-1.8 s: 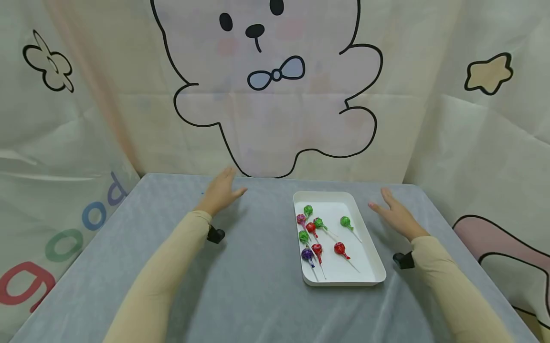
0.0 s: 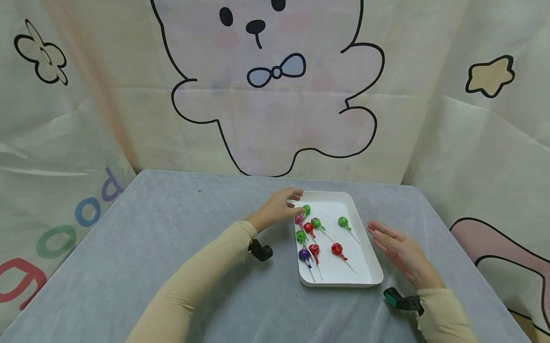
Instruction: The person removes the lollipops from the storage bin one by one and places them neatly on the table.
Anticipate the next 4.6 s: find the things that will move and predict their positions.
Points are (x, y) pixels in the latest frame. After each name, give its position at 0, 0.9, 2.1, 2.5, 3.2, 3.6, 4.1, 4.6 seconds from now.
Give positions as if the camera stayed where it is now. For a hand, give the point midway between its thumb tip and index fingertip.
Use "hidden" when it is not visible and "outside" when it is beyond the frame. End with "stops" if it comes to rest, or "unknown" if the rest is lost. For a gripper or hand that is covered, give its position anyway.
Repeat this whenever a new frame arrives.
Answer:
green lollipop: (318, 225) (318, 225) (319, 224) (318, 224) (320, 219) (320, 215) (317, 211) (302, 198)
left hand: (309, 203) (322, 215) (324, 220) (323, 223) (324, 219) (326, 215) (322, 208) (307, 195)
right hand: (378, 229) (369, 237) stops

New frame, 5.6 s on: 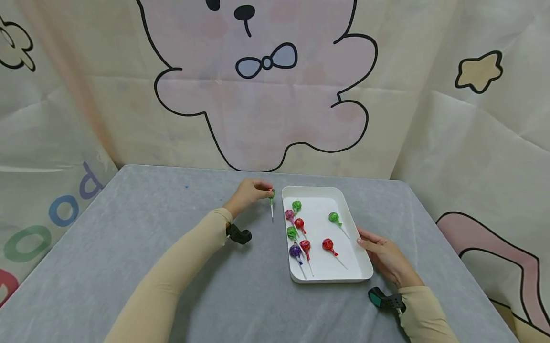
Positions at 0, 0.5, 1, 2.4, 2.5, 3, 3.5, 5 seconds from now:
left hand: (277, 191) (277, 198) (277, 200) (281, 188) (285, 188) (313, 192) (332, 197) (340, 214)

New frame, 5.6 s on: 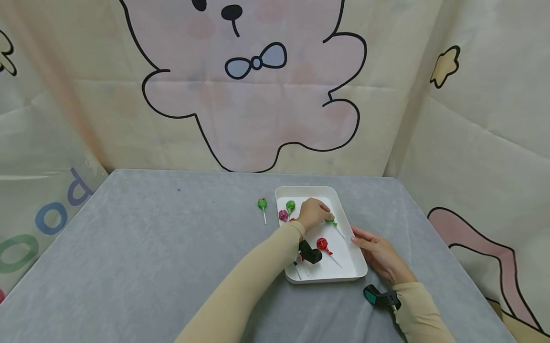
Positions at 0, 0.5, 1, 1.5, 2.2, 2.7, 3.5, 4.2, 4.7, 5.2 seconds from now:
green lollipop: (332, 221) (329, 216) (326, 211) (311, 202) (290, 191) (279, 191) (263, 194) (255, 200) (253, 202) (252, 204)
left hand: (337, 217) (333, 211) (331, 208) (317, 198) (297, 187) (284, 186) (268, 189) (260, 197) (257, 198) (257, 200)

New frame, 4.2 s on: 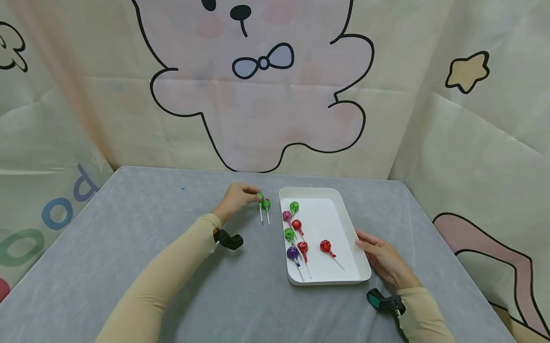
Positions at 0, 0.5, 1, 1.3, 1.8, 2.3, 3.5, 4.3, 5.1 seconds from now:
left hand: (265, 196) (262, 198) (262, 199) (260, 200) (260, 200) (259, 196) (298, 197) (296, 204) (299, 208)

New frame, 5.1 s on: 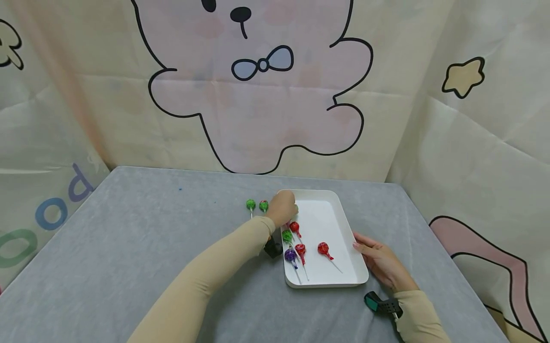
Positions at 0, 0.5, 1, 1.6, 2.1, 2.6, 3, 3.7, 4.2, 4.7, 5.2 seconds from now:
green lollipop: (295, 207) (297, 205) (292, 200) (272, 195) (254, 196) (244, 198) (241, 200) (238, 203) stops
left hand: (297, 210) (303, 204) (297, 197) (278, 191) (259, 192) (249, 195) (244, 197) (242, 201) (242, 202) (242, 203) (251, 195)

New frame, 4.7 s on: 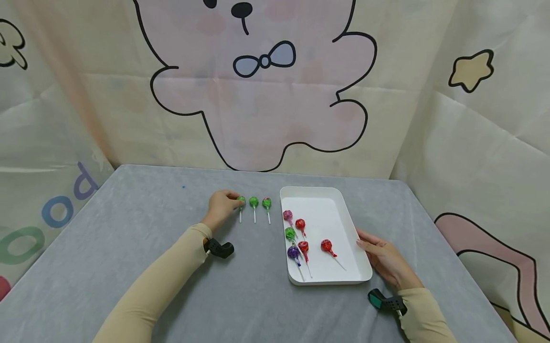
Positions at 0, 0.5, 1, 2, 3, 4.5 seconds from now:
red lollipop: (301, 226) (301, 226) (301, 226) (301, 226) (304, 226) (276, 205)
left hand: (245, 201) (254, 193) (282, 205) (306, 220) (309, 225) (281, 201)

